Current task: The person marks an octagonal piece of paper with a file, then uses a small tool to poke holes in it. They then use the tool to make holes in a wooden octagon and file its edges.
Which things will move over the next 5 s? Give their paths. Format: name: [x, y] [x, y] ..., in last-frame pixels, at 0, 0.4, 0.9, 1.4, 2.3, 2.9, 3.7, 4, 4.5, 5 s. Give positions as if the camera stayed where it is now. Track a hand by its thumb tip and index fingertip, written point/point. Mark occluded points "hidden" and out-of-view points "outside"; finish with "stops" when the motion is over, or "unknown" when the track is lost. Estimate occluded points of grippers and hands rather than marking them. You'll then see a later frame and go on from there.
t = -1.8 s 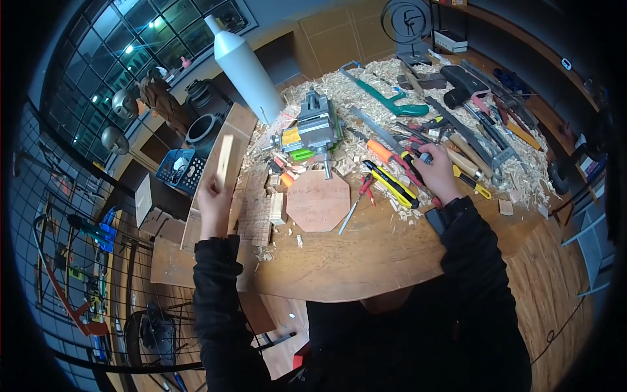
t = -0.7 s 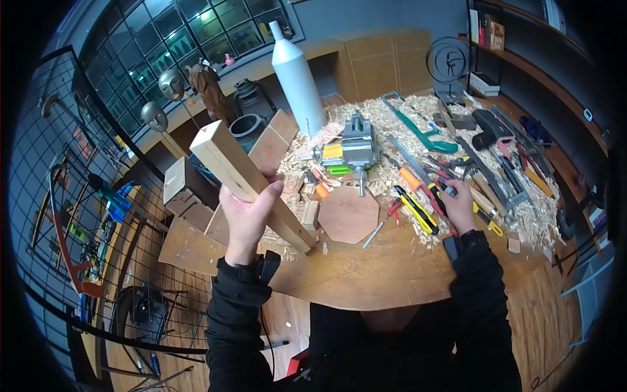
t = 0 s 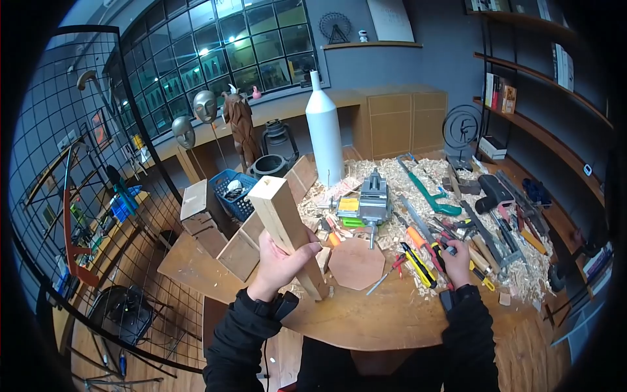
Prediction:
long pale wooden strip: [291, 240] [292, 240] [290, 241] [288, 239] [286, 238] [288, 236] [297, 225] stops
left hand: [313, 247]/[310, 240] [311, 255]/[311, 233] [305, 258]/[310, 229] [301, 257]/[305, 228] [299, 254]/[303, 224] [300, 251]/[303, 223] [314, 251]/[317, 231] [317, 251]/[318, 233] unknown

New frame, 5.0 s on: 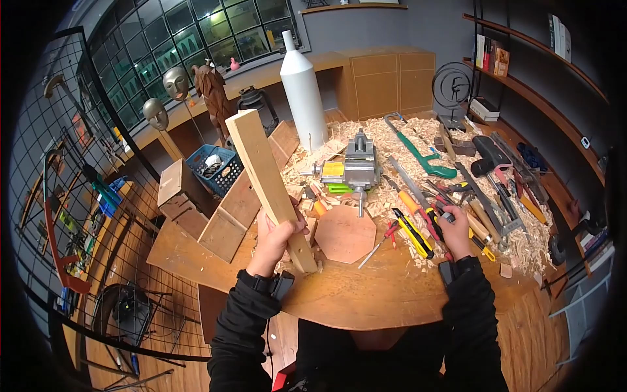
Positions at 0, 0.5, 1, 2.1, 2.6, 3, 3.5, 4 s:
long pale wooden strip: [273, 195] [271, 194] [271, 193] [263, 199] [262, 207] [259, 207] [256, 214] [256, 214]
left hand: [296, 226]/[296, 204] [295, 224]/[294, 204] [295, 221]/[293, 202] [270, 225]/[262, 213] [263, 226]/[251, 218] [254, 218]/[251, 206] [296, 230]/[288, 213] [305, 222]/[299, 208]

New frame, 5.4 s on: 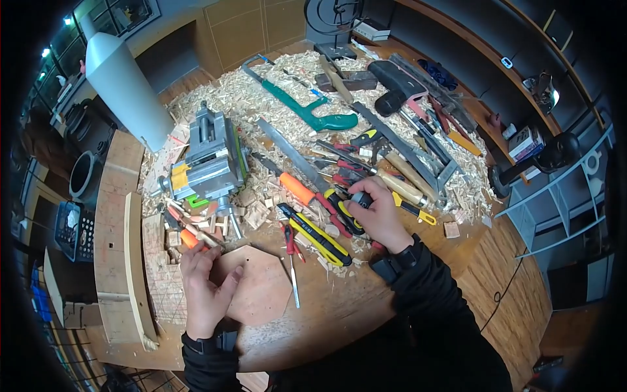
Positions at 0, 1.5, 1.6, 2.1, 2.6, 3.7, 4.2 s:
small wooden block: [191, 280] [191, 280] [191, 280] [191, 280] [193, 274] [188, 271] [194, 257]
left hand: [235, 272]/[217, 253] [236, 279]/[218, 259] [238, 280]/[219, 261] [175, 282]/[170, 267] [188, 276]/[185, 265] [164, 267]/[184, 264] [177, 261]/[185, 229]

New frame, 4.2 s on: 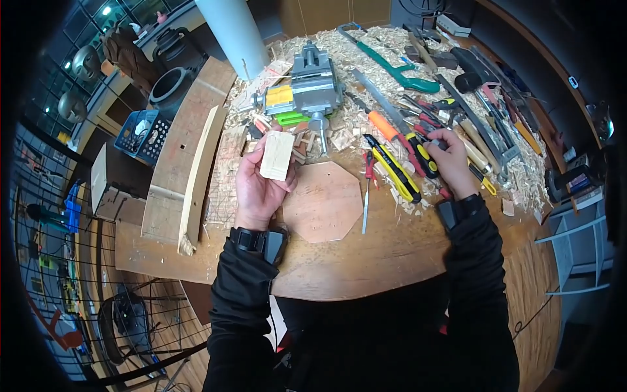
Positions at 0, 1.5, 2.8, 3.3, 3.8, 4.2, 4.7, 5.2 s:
small wooden block: [277, 155] [321, 178] [311, 172] stops
left hand: [263, 148]/[279, 124] [322, 188]/[327, 160] [291, 153]/[304, 157] [302, 157]/[309, 155] [307, 160]/[310, 155] stops

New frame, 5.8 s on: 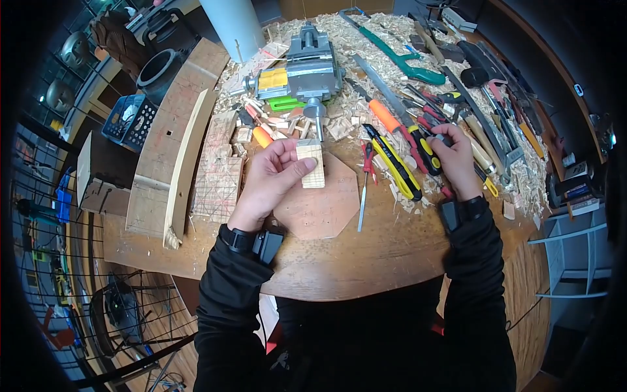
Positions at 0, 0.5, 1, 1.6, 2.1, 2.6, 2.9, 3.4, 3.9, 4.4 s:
left hand: [312, 161]/[308, 147] [310, 158]/[309, 148] [307, 154]/[309, 149] [309, 157]/[310, 149] [312, 162]/[311, 150] [318, 167]/[316, 152] [317, 168]/[316, 153] [318, 169]/[316, 154] [319, 173]/[316, 155] [319, 176]/[316, 155]

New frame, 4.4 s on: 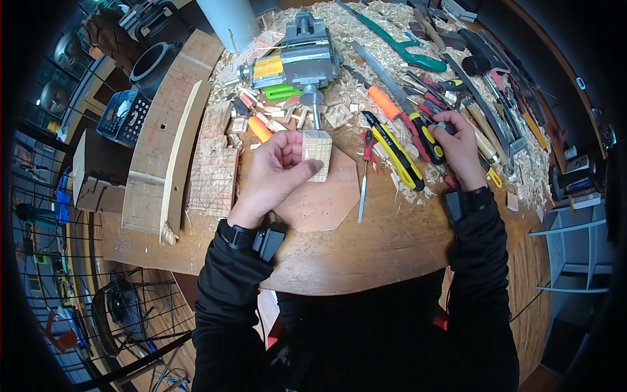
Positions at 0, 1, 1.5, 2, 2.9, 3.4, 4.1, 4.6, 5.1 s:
left hand: [317, 166]/[313, 143] [321, 169]/[316, 147] [323, 168]/[318, 149] [325, 171]/[321, 152] stops

